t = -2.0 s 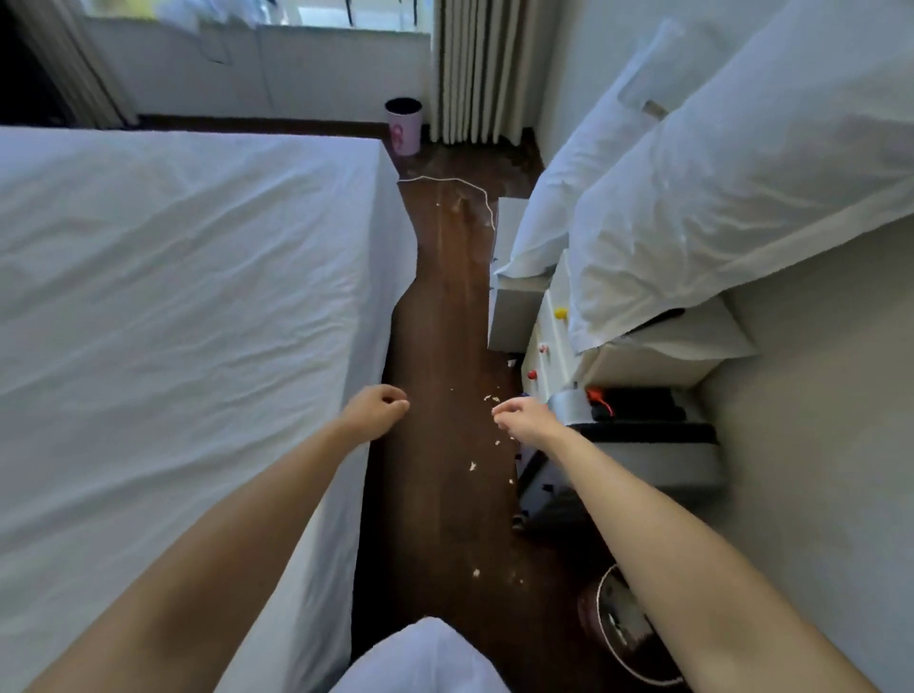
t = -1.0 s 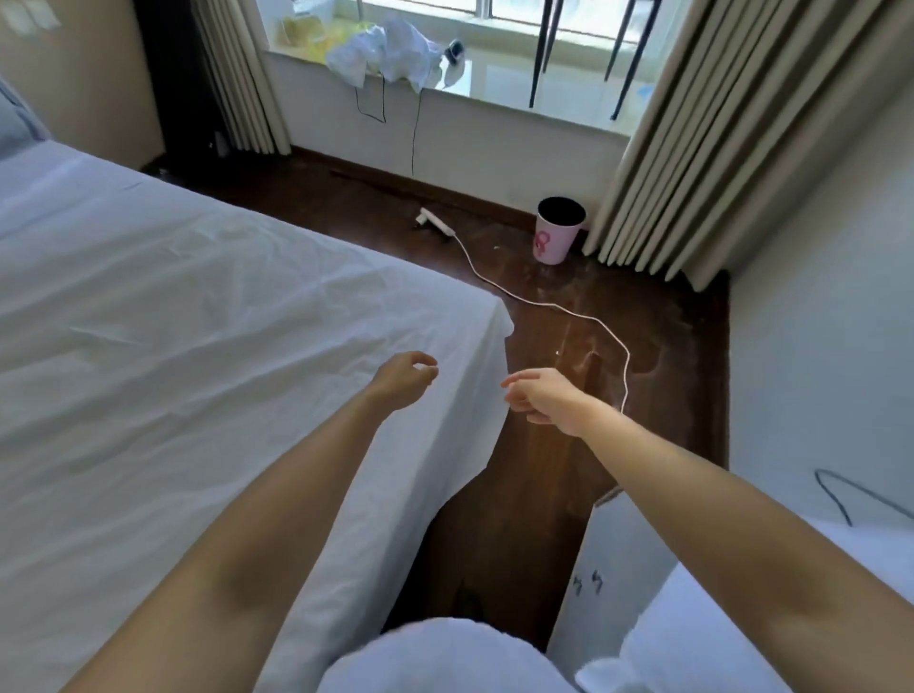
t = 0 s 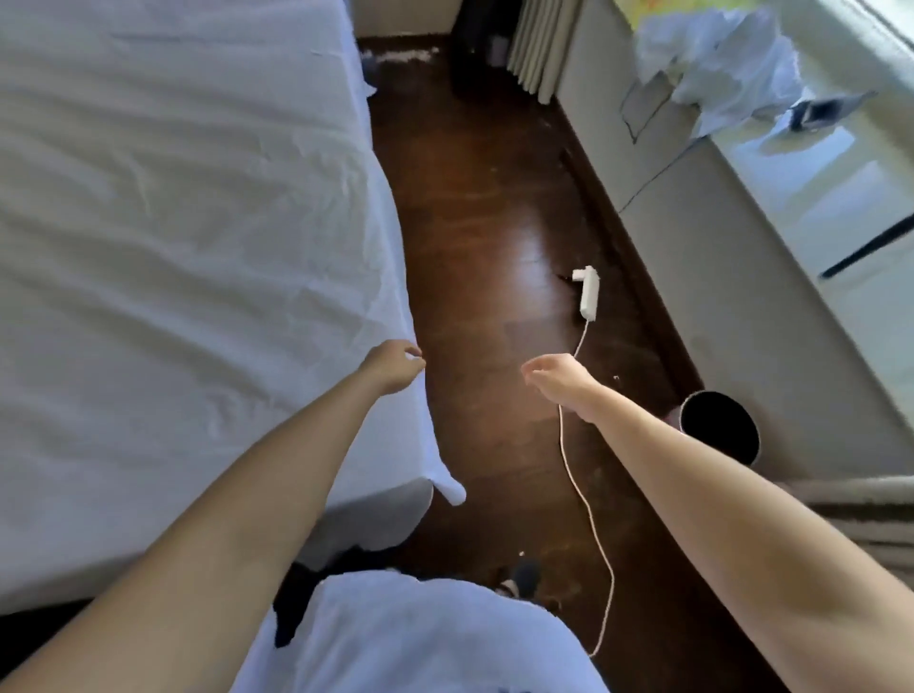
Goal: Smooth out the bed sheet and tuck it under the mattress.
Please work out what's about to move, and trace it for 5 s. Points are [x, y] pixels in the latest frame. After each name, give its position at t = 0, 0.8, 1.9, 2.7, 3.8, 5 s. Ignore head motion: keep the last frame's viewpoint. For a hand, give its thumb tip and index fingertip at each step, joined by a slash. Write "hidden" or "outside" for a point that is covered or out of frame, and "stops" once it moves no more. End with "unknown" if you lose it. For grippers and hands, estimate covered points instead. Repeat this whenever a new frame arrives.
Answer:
white bed sheet: [157, 229] [157, 229] [320, 336] [369, 243] [56, 398] [56, 398]
left hand: [423, 357]/[418, 352] [322, 436]/[315, 442] [416, 463]/[433, 466] [506, 438]/[519, 447] [348, 26]/[331, 39] [301, 7]/[285, 20]
right hand: [531, 379]/[515, 376] [401, 344]/[393, 354] [419, 345]/[418, 350] [481, 326]/[492, 332] [369, 8]/[377, 27] outside

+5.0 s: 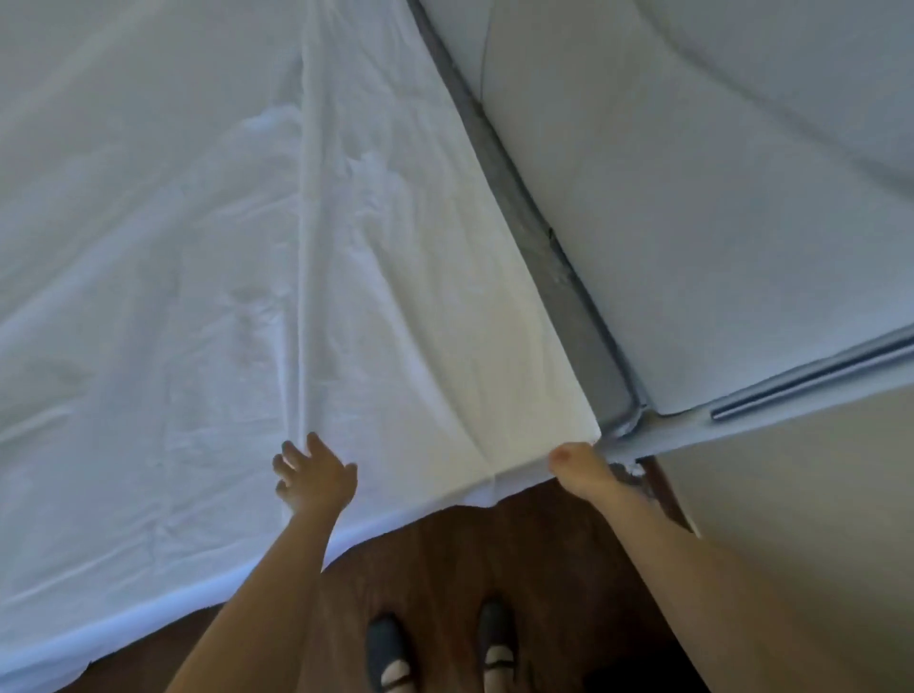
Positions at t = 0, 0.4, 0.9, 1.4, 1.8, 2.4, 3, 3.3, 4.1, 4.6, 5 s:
white bed sheet: [243, 272] [285, 344] [310, 344] [407, 355] [429, 357] [453, 369] [460, 350] [485, 331] [499, 317] [450, 343] [435, 387]
left hand: [353, 463]/[309, 438] [325, 490]/[314, 481] [336, 513]/[333, 515] [462, 559]/[458, 574] [497, 498]/[477, 477] [535, 451]/[530, 454] [548, 491]/[531, 490] [597, 429]/[598, 397] [607, 405]/[602, 378] [553, 457]/[537, 410] [528, 452]/[543, 412]
right hand: [558, 456]/[549, 466] [560, 433]/[580, 417] [621, 446]/[621, 449] [723, 494]/[722, 500] [698, 517]/[704, 514] [636, 432]/[635, 420] [651, 449]/[644, 448] [619, 427]/[624, 414] [631, 409]/[644, 400] [600, 405]/[612, 409] [604, 410]/[596, 406]

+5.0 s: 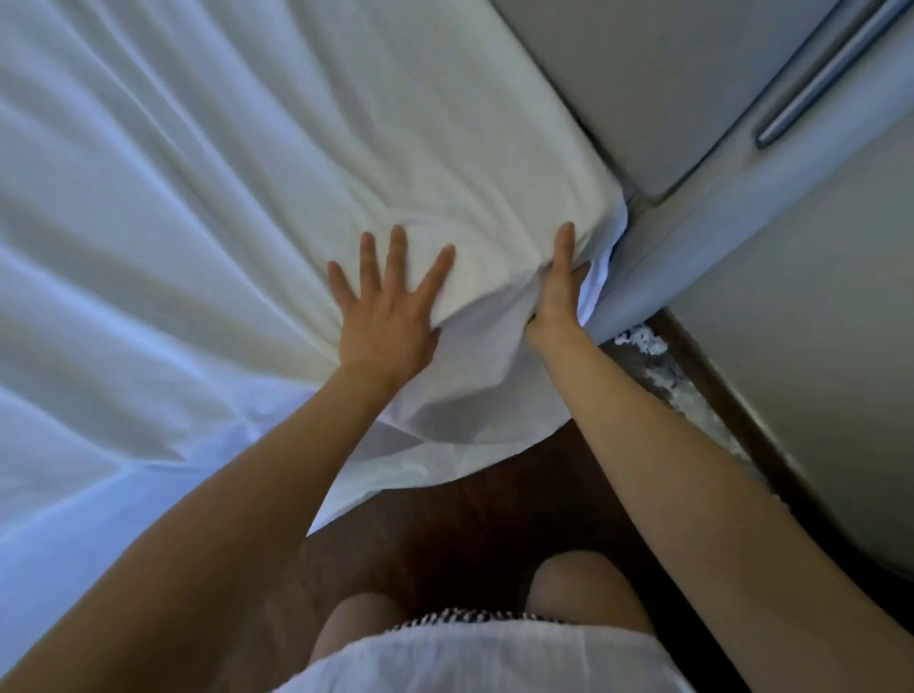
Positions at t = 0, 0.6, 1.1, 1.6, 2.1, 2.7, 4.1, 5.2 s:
white bed sheet: [228, 229] [226, 285] [274, 282] [265, 293] [215, 308] outside [174, 274] [280, 283]
left hand: [440, 325]/[443, 242] [435, 325]/[459, 247] [439, 393]/[462, 368] [406, 419]/[405, 419] [363, 443]/[377, 441] [115, 473]/[55, 441] [426, 334]/[409, 253] [448, 410]/[459, 389]
right hand: [556, 221]/[559, 239] [523, 328]/[536, 308] [519, 323]/[519, 324] [504, 335]/[498, 344] [509, 321]/[491, 338] [420, 337]/[483, 293] [532, 237]/[576, 194] [502, 321]/[496, 320]

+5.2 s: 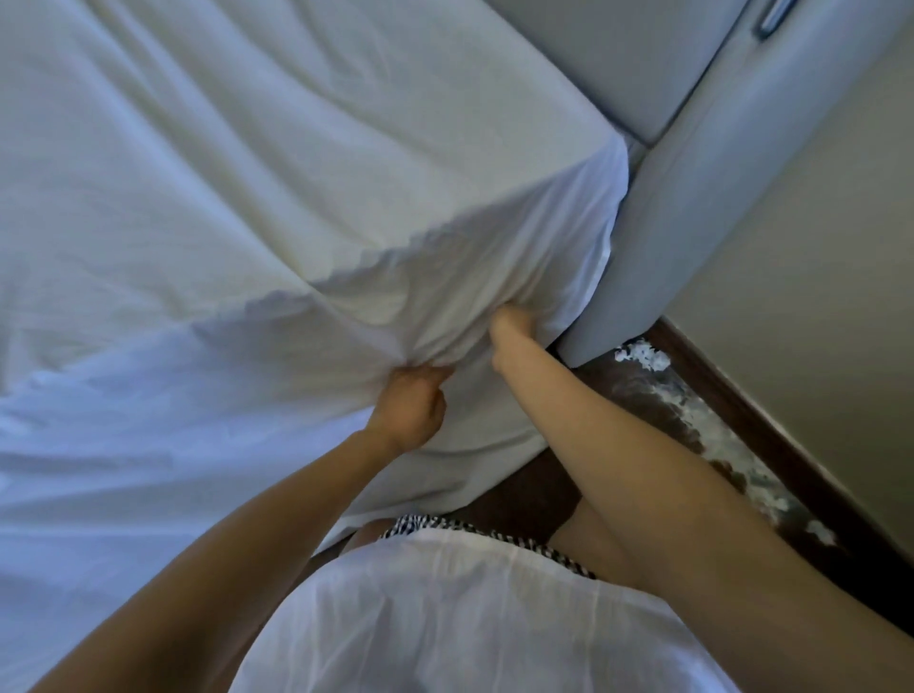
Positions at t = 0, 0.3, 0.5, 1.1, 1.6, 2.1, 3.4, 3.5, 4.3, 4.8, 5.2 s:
white bed sheet: [257, 243] [262, 251] [258, 253] [271, 230] [272, 221] [211, 286] [212, 287] [193, 288] [158, 272] [168, 275] [170, 276]
left hand: [440, 398]/[453, 378] [430, 361]/[441, 372] [409, 360]/[424, 376] [410, 357]/[409, 348] [390, 386]/[369, 394] [305, 474]/[296, 456] [278, 481]/[283, 464] [262, 479]/[269, 463] [259, 473]/[245, 463] [256, 492]/[251, 439] [251, 513]/[254, 498]
right hand: [499, 300]/[492, 307] [501, 301]/[494, 303] [504, 301]/[502, 299] [521, 298]/[524, 296] [510, 288]/[524, 284] [485, 324]/[492, 333] [372, 402]/[375, 401] [377, 400]/[379, 402] [358, 400]/[353, 379] [369, 396]/[356, 370] [392, 408]/[384, 387]

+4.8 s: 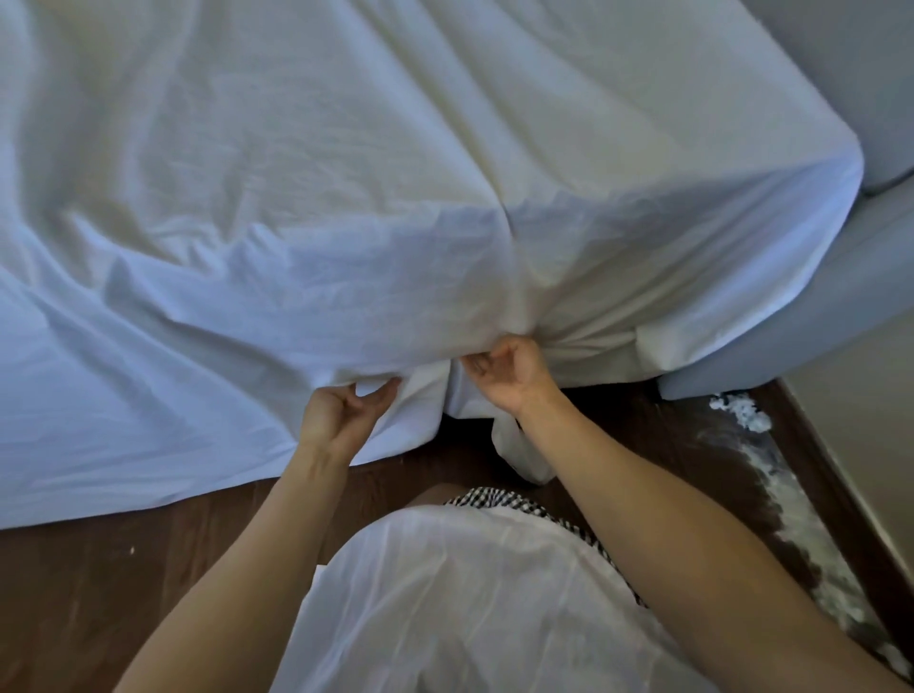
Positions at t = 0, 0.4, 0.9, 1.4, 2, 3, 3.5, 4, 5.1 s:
white bed sheet: [357, 200] [352, 202] [330, 199] [277, 190] [246, 168] [246, 168] [246, 168] [246, 168] outside
left hand: [376, 412]/[366, 366] [351, 430]/[356, 417] [349, 436]/[344, 408] [205, 357]/[254, 366] [202, 213]/[228, 242] unknown
right hand: [489, 360]/[482, 333] [501, 379]/[498, 357] [522, 384]/[515, 373] [500, 355]/[507, 357] [526, 206]/[525, 256] unknown

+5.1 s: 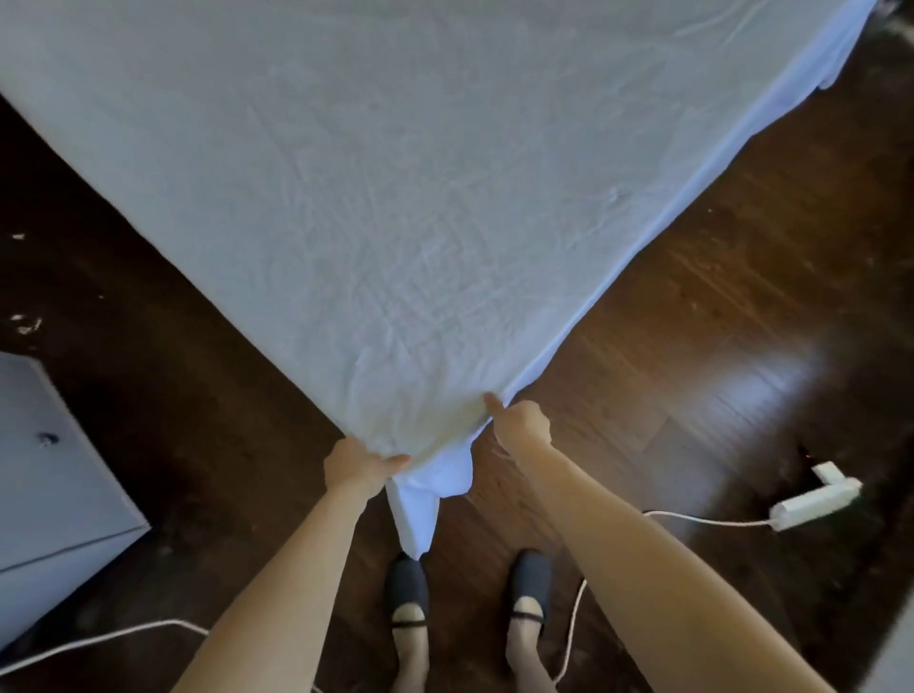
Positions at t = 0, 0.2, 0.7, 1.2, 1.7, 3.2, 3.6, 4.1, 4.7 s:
white bed sheet: [428, 157] [427, 178] [403, 151] outside outside outside outside outside [463, 294]
left hand: [410, 457]/[380, 455] [400, 472]/[378, 473] [350, 463]/[300, 433] [414, 323]/[389, 284] [481, 258]/[431, 205] [556, 324]/[508, 234] [773, 352]/[713, 232] [430, 387]/[380, 336] [431, 412]/[384, 372]
right hand: [488, 392]/[495, 420] [486, 402]/[483, 436] [443, 450]/[447, 467] [457, 322]/[484, 296] [549, 282]/[558, 252] [536, 370]/[542, 338] [775, 397]/[742, 335] [446, 404]/[451, 341] [442, 403]/[443, 356]

